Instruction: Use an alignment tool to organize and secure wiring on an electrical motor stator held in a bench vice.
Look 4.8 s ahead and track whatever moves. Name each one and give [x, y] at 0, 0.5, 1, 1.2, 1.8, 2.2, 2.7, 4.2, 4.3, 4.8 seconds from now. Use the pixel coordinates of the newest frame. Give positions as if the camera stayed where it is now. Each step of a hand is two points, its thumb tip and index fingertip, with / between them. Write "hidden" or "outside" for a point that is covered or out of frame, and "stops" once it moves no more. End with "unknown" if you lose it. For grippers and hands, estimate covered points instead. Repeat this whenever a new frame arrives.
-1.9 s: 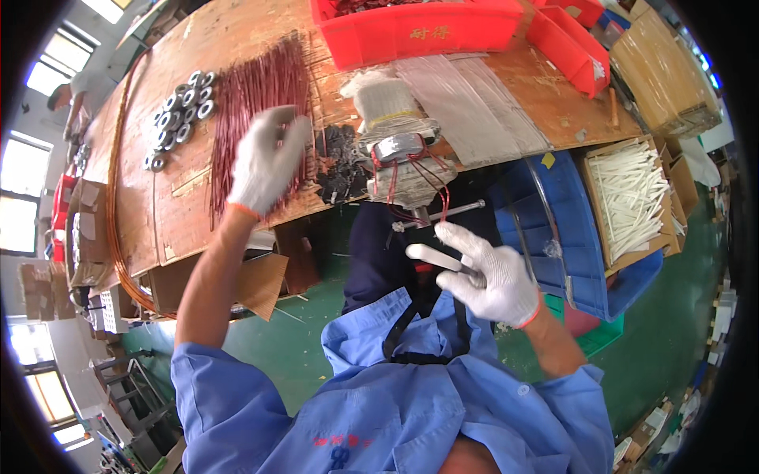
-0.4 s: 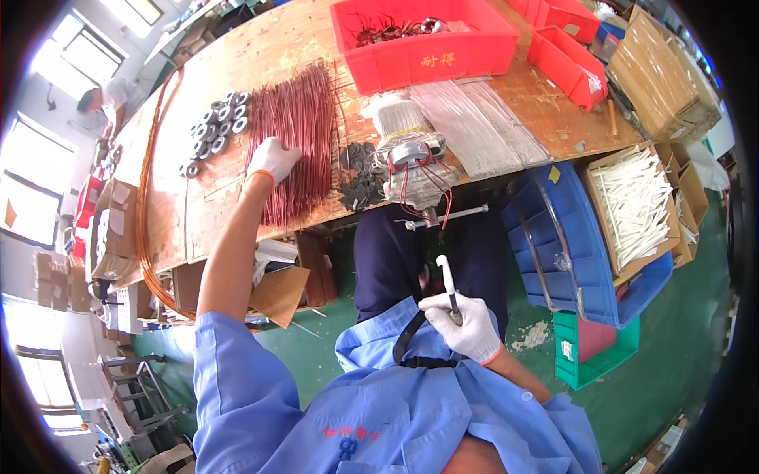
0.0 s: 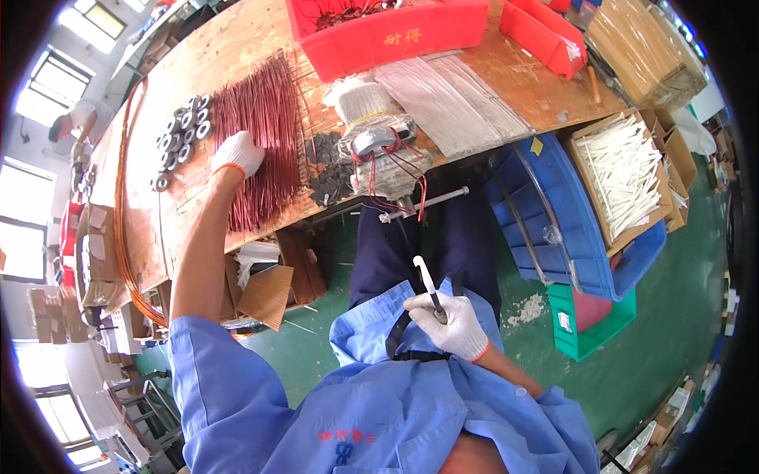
white-tipped hook tool: [434, 299] [434, 291] [498, 219] [503, 287] [441, 232] [477, 260] [420, 156] [398, 78] [383, 61] [423, 110]
red copper wire strands: [247, 137] [197, 120] [462, 180] [461, 259] [423, 253] [430, 256] [385, 167] [384, 132] [384, 61] [359, 94]
left hand: [259, 147]/[246, 147] [218, 136]/[229, 148] [467, 311]/[474, 291] [456, 299]/[464, 260] [411, 224]/[427, 237] [379, 217]/[391, 226] [369, 132]/[375, 133] [390, 137]/[393, 111] [394, 147]/[395, 107] [375, 120]/[390, 133]
right hand: [412, 312]/[412, 304] [411, 302]/[408, 301] [451, 217]/[450, 192] [476, 298]/[466, 313] [417, 245]/[417, 269] [435, 273]/[415, 257] [386, 173]/[374, 180] [369, 118]/[360, 144] [348, 96]/[361, 124] [367, 58]/[380, 85]

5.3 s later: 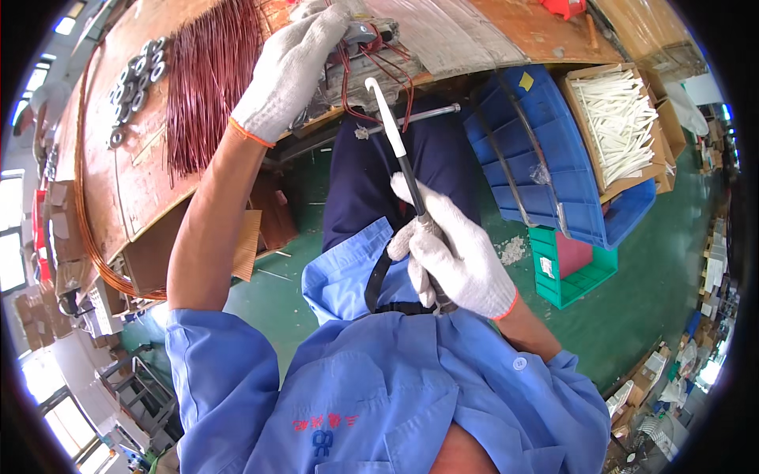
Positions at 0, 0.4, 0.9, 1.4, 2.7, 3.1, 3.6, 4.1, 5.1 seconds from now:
white-tipped hook tool: [414, 192] [375, 133] [388, 122] [443, 239] [417, 228] [430, 254] [415, 232] [414, 231] [348, 133]
red copper wire strands: [336, 26] [318, 5] [344, 0] [382, 102] [364, 88] [372, 108] [371, 119] [370, 120] [313, 19]
left hand: [333, 13]/[353, 21] [337, 24]/outside [344, 32]/outside [322, 44]/[271, 0] [370, 14]/[367, 15] [399, 78]/outside [366, 88]/[366, 65] [349, 89]/[363, 75] outside
right hand: [417, 230]/[401, 181] [383, 170]/[359, 162] [390, 163]/[389, 157] [443, 313]/[439, 300] [423, 282]/[417, 283] [434, 313]/[428, 308] [425, 285]/[423, 277] [420, 280]/[421, 274] [336, 176]/[322, 183]

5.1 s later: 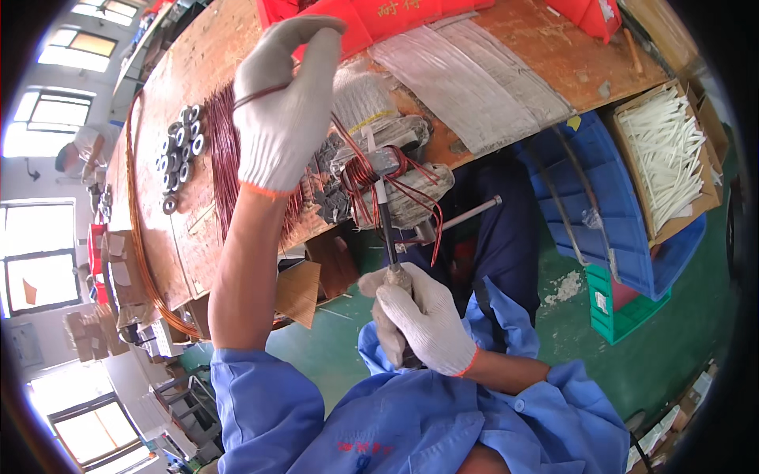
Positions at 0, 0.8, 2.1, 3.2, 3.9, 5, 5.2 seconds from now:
white-tipped hook tool: [389, 241] [427, 261] [428, 232] [556, 198] [546, 239] [543, 190] [544, 192]
ring core with red windings: [377, 165] [377, 165] [373, 163] outside hidden hidden hidden
grey ring core: hidden hidden hidden hidden [184, 159] [384, 156] [319, 134]
red copper wire strands: [336, 122] [362, 171] [346, 178] hidden hidden hidden hidden
metal vice handle: [453, 222] [453, 222] [379, 250] [467, 219] [479, 225] [449, 214] [451, 213]
left hand: [328, 36]/[335, 25] [377, 143]/[370, 123] [374, 207]/[368, 153] outside [206, 142]/[201, 155] [379, 175]/[385, 145] [340, 134]/[348, 117]
right hand: [378, 289]/[367, 289] [432, 333]/[429, 334] [393, 258]/[395, 231] [521, 201]/[513, 184] [530, 228]/[521, 225] [496, 194]/[483, 177] [497, 194]/[485, 178]

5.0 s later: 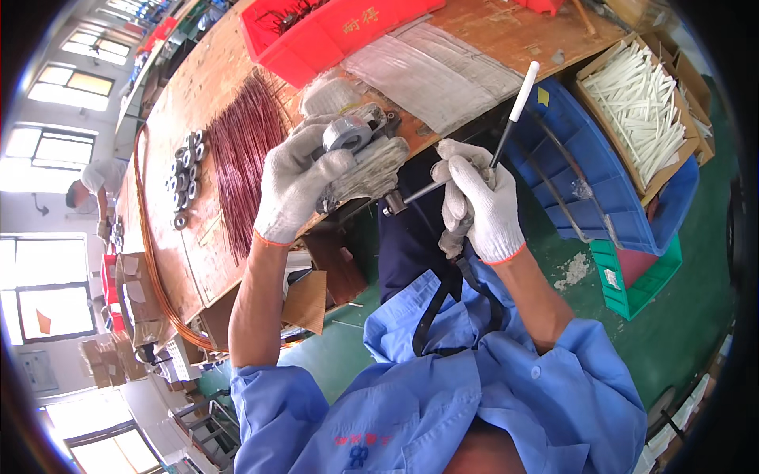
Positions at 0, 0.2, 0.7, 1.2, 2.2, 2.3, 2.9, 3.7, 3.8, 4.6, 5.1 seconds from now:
white-tipped hook tool: [499, 148] [503, 151] [499, 142] [348, 195] [459, 182] [457, 187] [465, 183] [528, 192] [517, 184] [548, 240] [505, 229]
grey ring core: [345, 135] [290, 120] [358, 130] [352, 142] [358, 136] [359, 133] [348, 139] stops
red copper wire strands: hidden hidden hidden hidden hidden hidden hidden hidden hidden [244, 148] [225, 165]
metal vice handle: [425, 192] [427, 191] [422, 189] [420, 193] [416, 199] [417, 196] [398, 213] [377, 198] [380, 199] [393, 204] [393, 204]
left hand: [346, 153]/[352, 132] [308, 121]/[316, 111] [352, 120]/[336, 123] [349, 124]/[347, 119] [351, 128]/[352, 128] [353, 128]/[353, 129] [361, 205]/[387, 202] [372, 237]/[367, 212] [438, 239]/[402, 183] [248, 136]/[253, 142] [243, 158]/[251, 160]
right hand: [455, 158]/[444, 148] [459, 160]/[447, 150] [451, 158]/[440, 147] [357, 219]/[344, 193] [423, 191]/[422, 181] [418, 197]/[414, 187] [434, 187]/[425, 186] [503, 196]/[493, 200] [490, 192]/[481, 195] [526, 235]/[514, 235] [468, 231]/[456, 238]

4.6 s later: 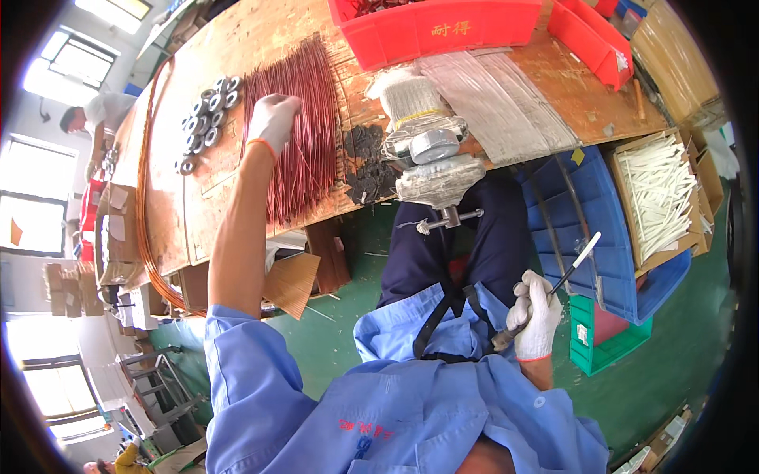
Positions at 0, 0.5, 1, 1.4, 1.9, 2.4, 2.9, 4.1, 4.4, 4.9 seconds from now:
white-tipped hook tool: [555, 288] [535, 270] [533, 297] [513, 266] [498, 205] [472, 149] [474, 151] [492, 122] [431, 41] [497, 124]
red copper wire strands: [288, 109] [282, 120] [493, 265] [477, 272] [471, 257] [463, 238] [465, 242] [444, 158] [405, 44] [417, 92]
left hand: [298, 98]/[299, 105] [306, 120]/[311, 125] [489, 275]/[494, 251] [432, 224]/[453, 240] [443, 215]/[448, 256] [442, 147]/[436, 137] [408, 116]/[425, 128] [454, 143]/[461, 124] [460, 152]/[456, 123] [426, 113]/[433, 123]
right hand: [538, 278]/[527, 275] [505, 263]/[489, 265] [507, 292]/[497, 292] [477, 278]/[463, 292] [460, 215]/[446, 230] [433, 169]/[440, 198] [438, 163]/[438, 193] [450, 169]/[436, 175] [407, 86]/[413, 103] [476, 123]/[474, 136]

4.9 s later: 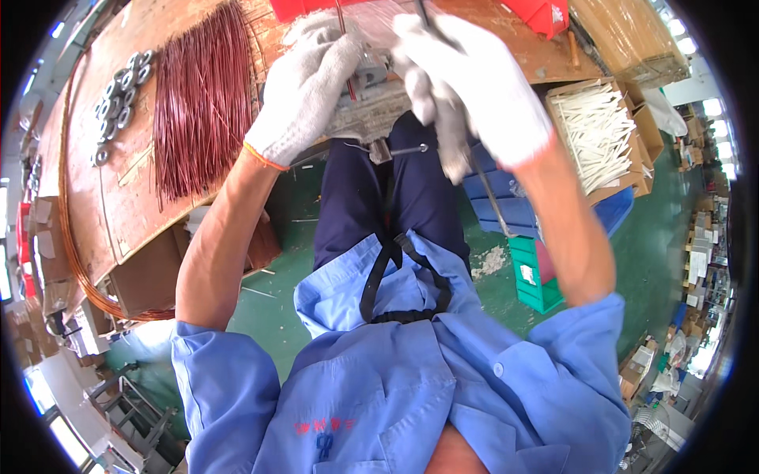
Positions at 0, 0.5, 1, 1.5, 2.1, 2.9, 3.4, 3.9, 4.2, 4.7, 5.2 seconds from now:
white-tipped hook tool: [434, 47] [383, 129] [381, 128] [412, 213] [519, 184] [420, 207] [406, 126] [397, 157] [413, 179] [425, 198] [428, 245]
red copper wire strands: [343, 26] outside [340, 20] [360, 92] [406, 132] [241, 131] [371, 50] [339, 41] [346, 27] [374, 88] [376, 116]
left hand: [352, 44]/[359, 59] [363, 54]/outside [358, 51]/[329, 6] [341, 45]/[290, 5] [337, 79]/[369, 76] [281, 56]/[301, 35] [385, 5]/outside [385, 44]/[347, 41] [393, 43]/[377, 67] [349, 76]/[370, 65] [354, 89]/[366, 79]
right hand: [411, 45]/[407, 63] [400, 158]/[362, 148] [385, 163]/[368, 151] [412, 255]/[420, 233] [474, 207]/[489, 177] [383, 262]/[382, 204] [414, 177]/[412, 163] [394, 208]/[411, 192] [400, 231]/[417, 216] [408, 260]/[428, 236] [425, 314]/[436, 288]

